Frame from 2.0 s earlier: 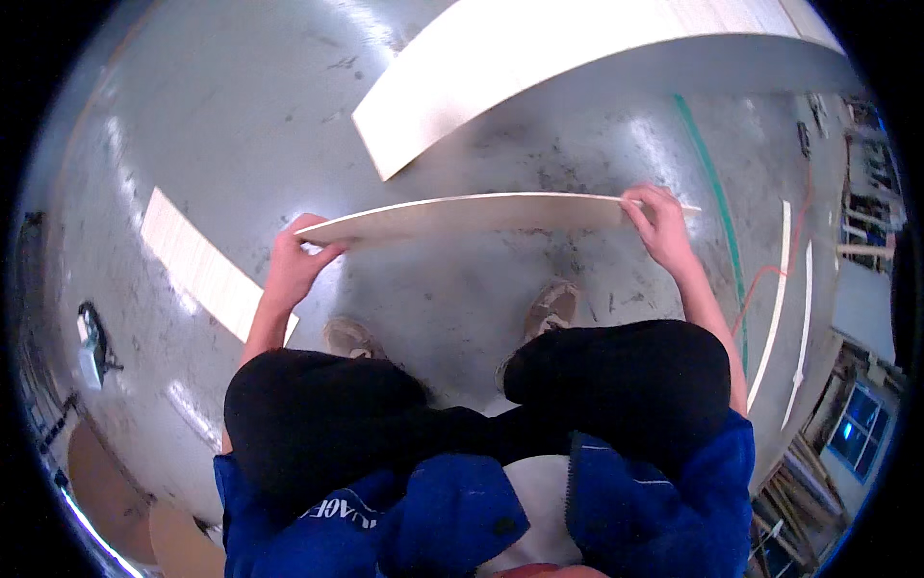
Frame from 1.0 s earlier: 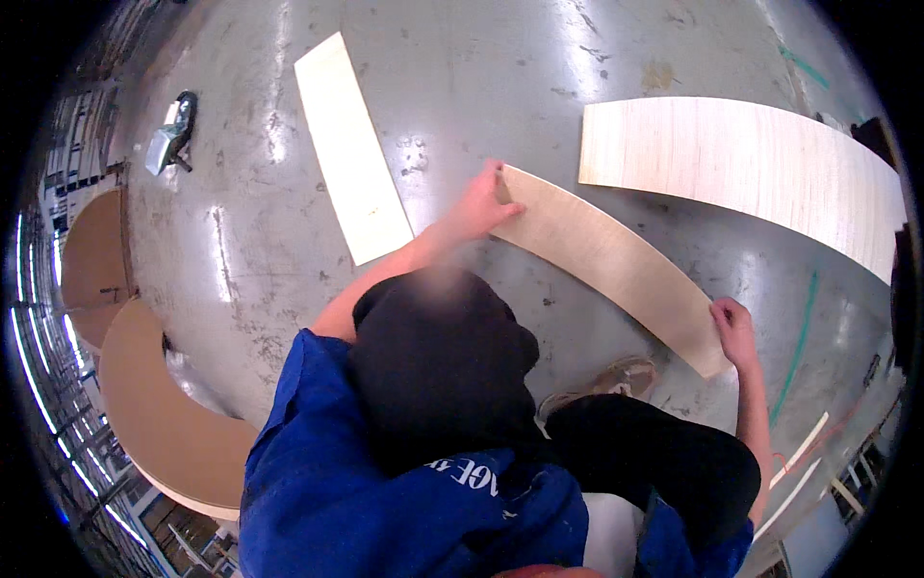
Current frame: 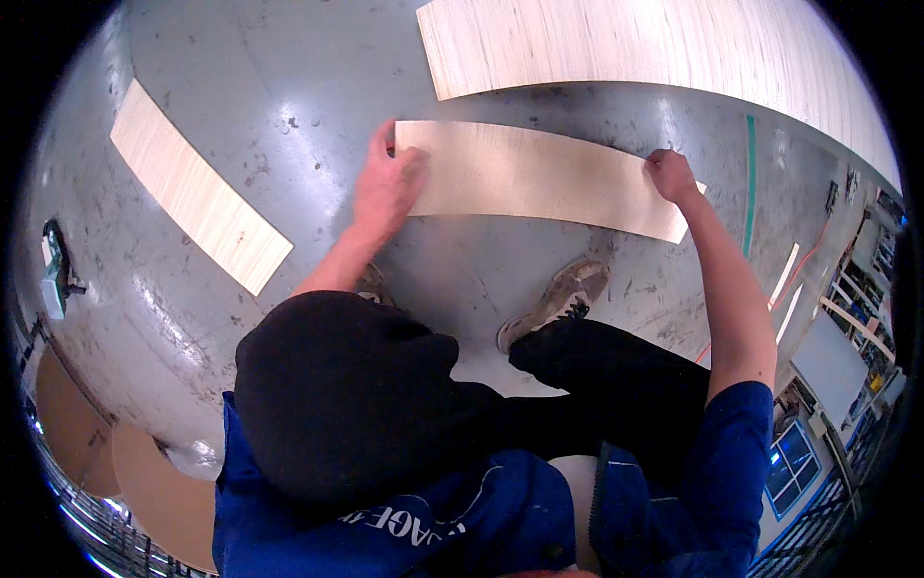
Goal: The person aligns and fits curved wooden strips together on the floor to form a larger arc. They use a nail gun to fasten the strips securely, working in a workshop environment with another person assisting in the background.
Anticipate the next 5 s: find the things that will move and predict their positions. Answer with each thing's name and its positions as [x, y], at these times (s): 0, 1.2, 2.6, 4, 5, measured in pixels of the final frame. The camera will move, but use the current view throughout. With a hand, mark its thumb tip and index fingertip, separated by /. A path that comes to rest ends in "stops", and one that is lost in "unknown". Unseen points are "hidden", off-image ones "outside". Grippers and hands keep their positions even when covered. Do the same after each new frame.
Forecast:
light plywood strip with stained edge: [546, 176] [525, 163] stops
left hand: [424, 170]/[422, 155] [401, 176]/[400, 169] [381, 150]/[388, 125] [361, 155]/[368, 152] [396, 180]/[373, 168]
right hand: [649, 164]/[652, 164] [439, 192]/[432, 155] [439, 186]/[432, 156] [444, 189]/[426, 160] [447, 203]/[431, 171]

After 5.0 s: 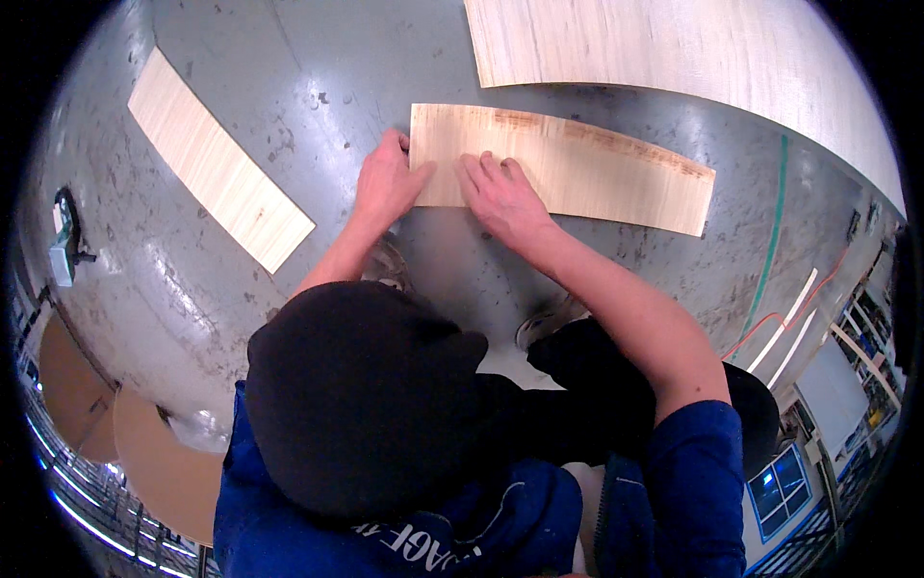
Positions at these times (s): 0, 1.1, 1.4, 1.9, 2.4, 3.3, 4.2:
left hand: [428, 166]/[405, 151] [429, 171]/[407, 154] [428, 175]/[406, 158] [431, 172]/[408, 157] [416, 145]/[431, 153] [415, 148]/[425, 127] [424, 157]/[399, 154]
right hand: [479, 194]/[466, 160] [482, 196]/[471, 165] [481, 201]/[471, 170] [484, 201]/[476, 176] [493, 197]/[469, 160] [492, 203]/[459, 145] [468, 184]/[455, 151]

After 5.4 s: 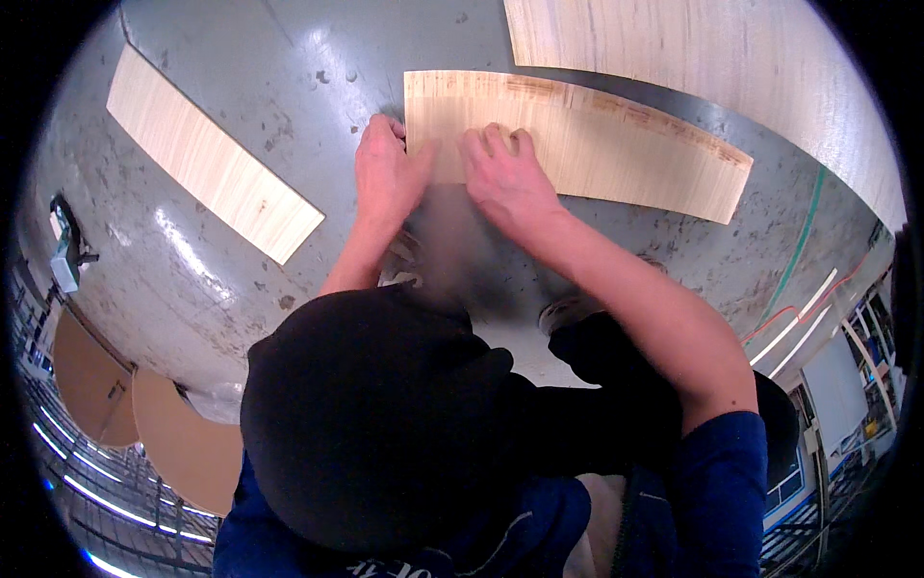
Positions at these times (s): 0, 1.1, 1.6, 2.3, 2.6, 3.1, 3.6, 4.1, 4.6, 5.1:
light plywood strip with stained edge: [577, 142] [762, 275] [765, 299] [767, 306] [767, 277] [736, 246] [716, 229] [765, 226] outside outside
left hand: [430, 144]/[399, 139] [696, 312]/[675, 238] [739, 312]/[722, 261] [750, 319]/[736, 257] [705, 286]/[715, 238] [663, 248]/[674, 139] [422, 162]/[387, 124] [460, 256]/[414, 162] outside outside
right hand: [485, 176]/[479, 151] [806, 272]/[791, 242] [810, 279]/[794, 248] [746, 314]/[762, 296] [798, 258]/[806, 202] [780, 233]/[767, 220] [765, 191]/[748, 184] [836, 232]/[820, 209] unknown

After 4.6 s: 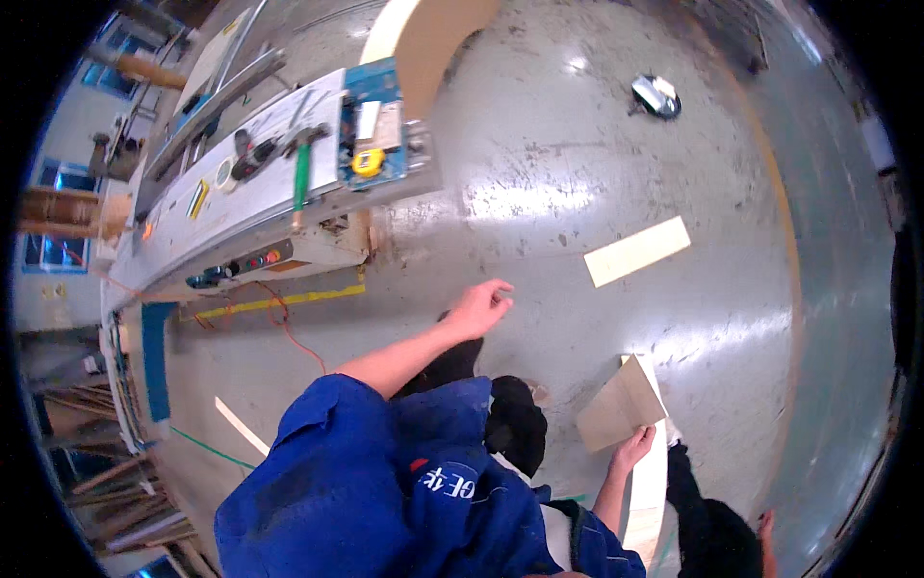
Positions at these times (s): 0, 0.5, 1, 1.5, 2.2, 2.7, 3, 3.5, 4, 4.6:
light plywood strip with stained edge: [621, 406] [620, 365] [565, 327] [487, 262] [326, 233] [358, 277] [385, 291] [448, 300] [406, 293] [347, 311]
green-handled claw hammer: [302, 171] [304, 162] [307, 179] [275, 165] [276, 171] [289, 137] [272, 166] [284, 168] [296, 176] [301, 178]
left hand: [509, 305]/[510, 291] [335, 206]/[324, 179] [319, 214]/[307, 188] [252, 181]/[254, 175] [251, 182]/[263, 175] [270, 129]/[274, 130] [260, 166]/[264, 159] [292, 189]/[291, 173] [287, 194]/[293, 179] [172, 223]/[168, 226]
right hand: [644, 427]/[643, 422] [668, 417]/[670, 407] [625, 372]/[644, 355] [531, 306]/[550, 293] [346, 247]/[363, 222] [390, 321]/[408, 293] [429, 316]/[456, 290] [490, 305]/[506, 284] [427, 266]/[445, 250] [341, 269]/[369, 264]

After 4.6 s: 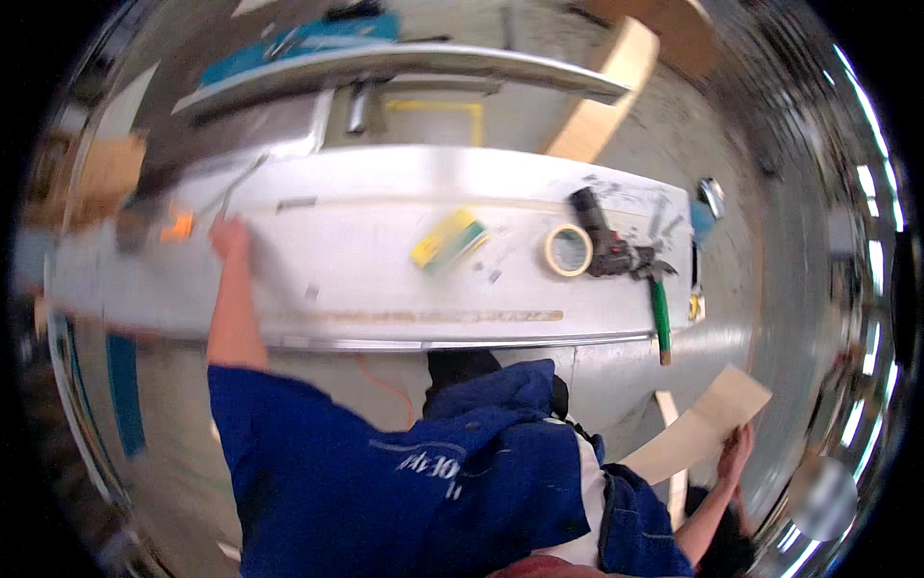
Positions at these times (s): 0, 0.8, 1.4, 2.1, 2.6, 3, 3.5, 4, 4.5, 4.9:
light plywood strip with stained edge: [696, 429] [694, 440] [725, 473] [739, 511] [738, 524] [740, 530] [746, 535] [751, 533] [756, 538] [758, 538]
small flat metal blade: [224, 210] [468, 212] [773, 530] [778, 557] [772, 564] [768, 570] stops
left hand: [229, 215]/[214, 215] [435, 214]/[435, 201] [770, 462]/[768, 457] [786, 504]/[790, 504] [765, 522]/[767, 526] [765, 525]/[767, 526] [769, 526]/[773, 526] stops
right hand: [740, 421]/[736, 413] [737, 444]/[735, 431] [735, 487]/[742, 475] [746, 529]/[748, 517] [748, 538]/[746, 527] [752, 541]/[747, 530] [758, 546]/[751, 537] stops

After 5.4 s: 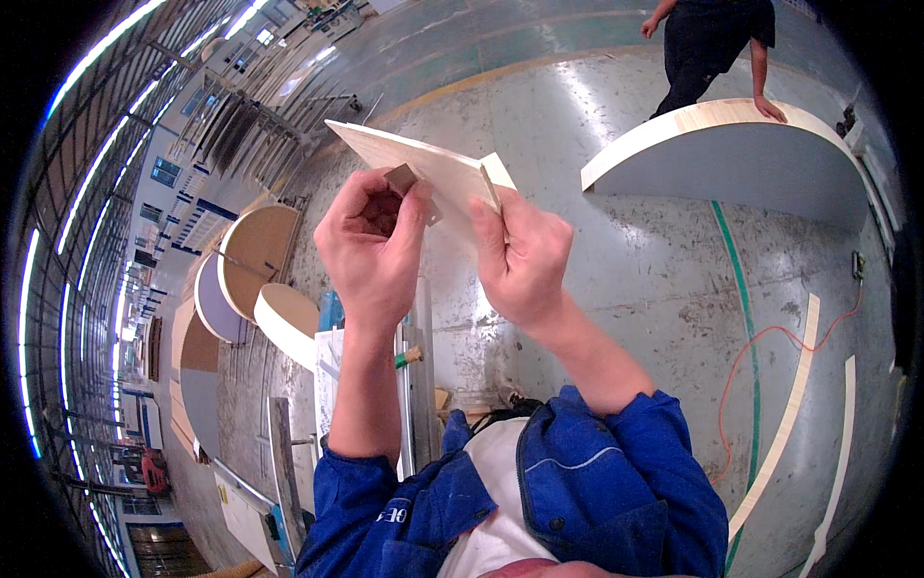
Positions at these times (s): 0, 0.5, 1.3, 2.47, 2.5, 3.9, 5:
light plywood strip with stained edge: [448, 188] [441, 195] [431, 185] [461, 199] [458, 198] [439, 208] [438, 198]
left hand: [421, 186]/[412, 181] [420, 199]/[414, 193] [423, 212]/[414, 204] [428, 226]/[428, 210] [428, 225]/[427, 208] [417, 220]/[407, 204] [416, 221]/[407, 197]
right hand: [470, 200]/[467, 181] [467, 216]/[464, 188] [473, 218]/[471, 191] [518, 219]/[514, 201] [516, 220]/[512, 202] [482, 238]/[482, 209] [479, 218]/[479, 196]

